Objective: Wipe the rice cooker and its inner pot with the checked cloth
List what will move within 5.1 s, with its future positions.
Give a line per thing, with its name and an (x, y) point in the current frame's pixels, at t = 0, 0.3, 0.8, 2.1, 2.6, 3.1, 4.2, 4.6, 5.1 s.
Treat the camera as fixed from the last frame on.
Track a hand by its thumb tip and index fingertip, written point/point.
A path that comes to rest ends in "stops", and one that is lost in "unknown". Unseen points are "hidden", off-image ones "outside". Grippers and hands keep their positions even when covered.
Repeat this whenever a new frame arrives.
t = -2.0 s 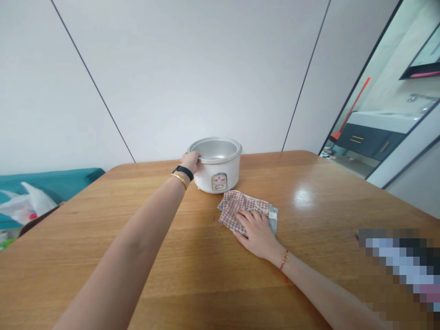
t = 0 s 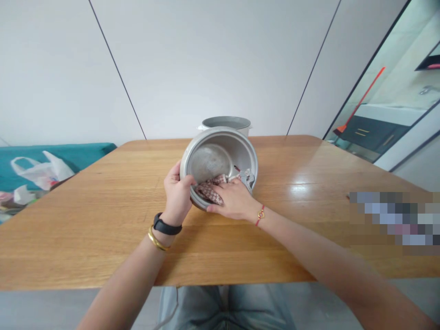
silver metal inner pot: (219, 167) (226, 169) (229, 169) (226, 171) (230, 175) (244, 174) (228, 132) (223, 156) (236, 175)
pink checked cloth: (217, 189) (222, 191) (218, 194) (229, 182) (217, 164) (218, 160) (248, 190) (284, 158) (258, 150)
left hand: (195, 180)/(194, 163) (203, 169)/(207, 151) (211, 185)/(205, 167) (203, 171)/(205, 153) (212, 187)/(205, 168) (219, 192)/(207, 172) (229, 191)/(214, 150) (210, 198)/(218, 204) (220, 185)/(203, 205)
right hand: (205, 208)/(206, 185) (220, 213)/(215, 193) (209, 215)/(207, 190) (222, 194)/(222, 197) (208, 174)/(208, 158) (218, 170)/(208, 156) (242, 174)/(244, 166) (272, 152)/(277, 134) (246, 136)/(241, 137)

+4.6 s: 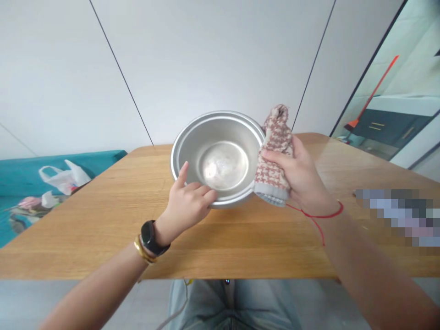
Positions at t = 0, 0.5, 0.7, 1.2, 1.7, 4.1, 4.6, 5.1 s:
silver metal inner pot: (219, 159) (228, 176) (213, 163) (205, 135) (207, 163) (292, 147) stops
white rice cooker body: (225, 129) (225, 129) (225, 129) (225, 129) (225, 129) (225, 129) (219, 134) (211, 140)
pink checked cloth: (275, 158) (250, 152) (264, 150) (217, 161) (240, 139) (245, 217) (240, 218) (252, 183)
left hand: (209, 198)/(216, 203) (215, 185)/(201, 204) (181, 164)/(189, 172) (189, 163)/(196, 153) (171, 157)/(192, 150) (202, 195)/(203, 185) unknown
right hand: (264, 152)/(269, 135) (238, 139)/(235, 140) (256, 129)/(238, 131) (199, 183)/(194, 163) (235, 130)/(227, 134) (316, 140)/(314, 142) (228, 205)/(230, 180) (253, 175)/(239, 162)

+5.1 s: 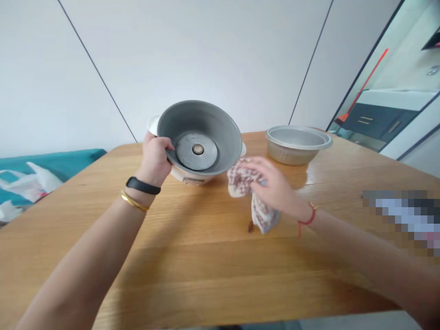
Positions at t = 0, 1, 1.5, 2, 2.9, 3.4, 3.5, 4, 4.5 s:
white rice cooker body: (198, 142) (200, 189) (196, 181) (210, 169) (201, 173) (214, 177) (214, 175) (224, 177) (212, 173)
pink checked cloth: (253, 191) (237, 186) (248, 145) (192, 167) (234, 129) (217, 157) (219, 163) (231, 149) (212, 171)
left hand: (176, 141)/(165, 136) (181, 169)/(176, 134) (181, 164)/(179, 132) (197, 147)/(187, 128) (195, 162)/(189, 130) (197, 165)/(192, 133) (197, 164)/(192, 133) (205, 165)/(200, 134) (194, 159)/(185, 131)
right hand: (254, 181)/(237, 166) (221, 203)/(224, 194) (228, 161)/(223, 163) (190, 145)/(182, 144) (244, 136)/(249, 117) (193, 165)/(195, 142) (189, 171)/(185, 153) (229, 146)/(225, 134) (215, 170)/(217, 166)

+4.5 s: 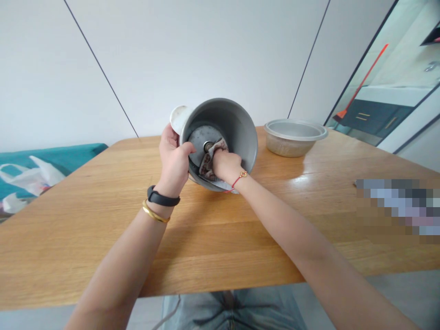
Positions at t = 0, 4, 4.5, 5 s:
pink checked cloth: (213, 160) (265, 125) (239, 157) (231, 185)
left hand: (198, 144)/(190, 118) (200, 134)/(194, 137) (197, 136)/(192, 138) (206, 131)/(199, 120)
right hand: (216, 160)/(218, 157) (260, 125)/(258, 119) (225, 168)/(224, 154) (231, 191)/(221, 191)

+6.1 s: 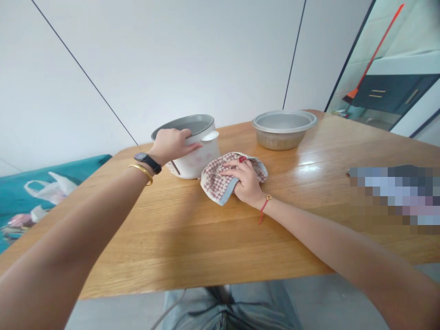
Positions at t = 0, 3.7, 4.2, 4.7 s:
silver metal inner pot: (283, 129) (283, 129) (283, 129) (244, 128)
pink checked cloth: (228, 175) (199, 185) (263, 165) (263, 165)
left hand: (202, 146)/(189, 139) (196, 135)/(194, 147) (183, 155)/(180, 142) (166, 157)/(164, 149)
right hand: (232, 175)/(219, 175) (210, 191)/(197, 187) (296, 127)/(293, 137) unknown

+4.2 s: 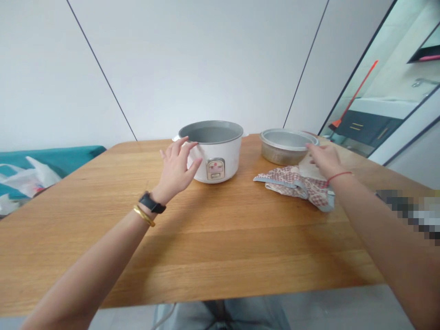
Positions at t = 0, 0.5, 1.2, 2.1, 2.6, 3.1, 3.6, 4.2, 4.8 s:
silver metal inner pot: (287, 147) (255, 140) (208, 130) (268, 118) (294, 113) (301, 114) stops
white rice cooker body: (212, 152) (212, 152) (212, 152) (265, 139) (290, 133) (294, 134) stops
pink checked cloth: (297, 186) (297, 186) (297, 186) (297, 186) (297, 186) (297, 186) (272, 184) (205, 143) (212, 229)
left hand: (202, 158)/(198, 145) (183, 158)/(180, 149) (181, 158)/(183, 159) (210, 200)/(213, 195) (213, 212)/(215, 202) (211, 242)/(231, 216) (230, 313)/(251, 268) (161, 88)/(164, 94) (158, 224)/(163, 224)

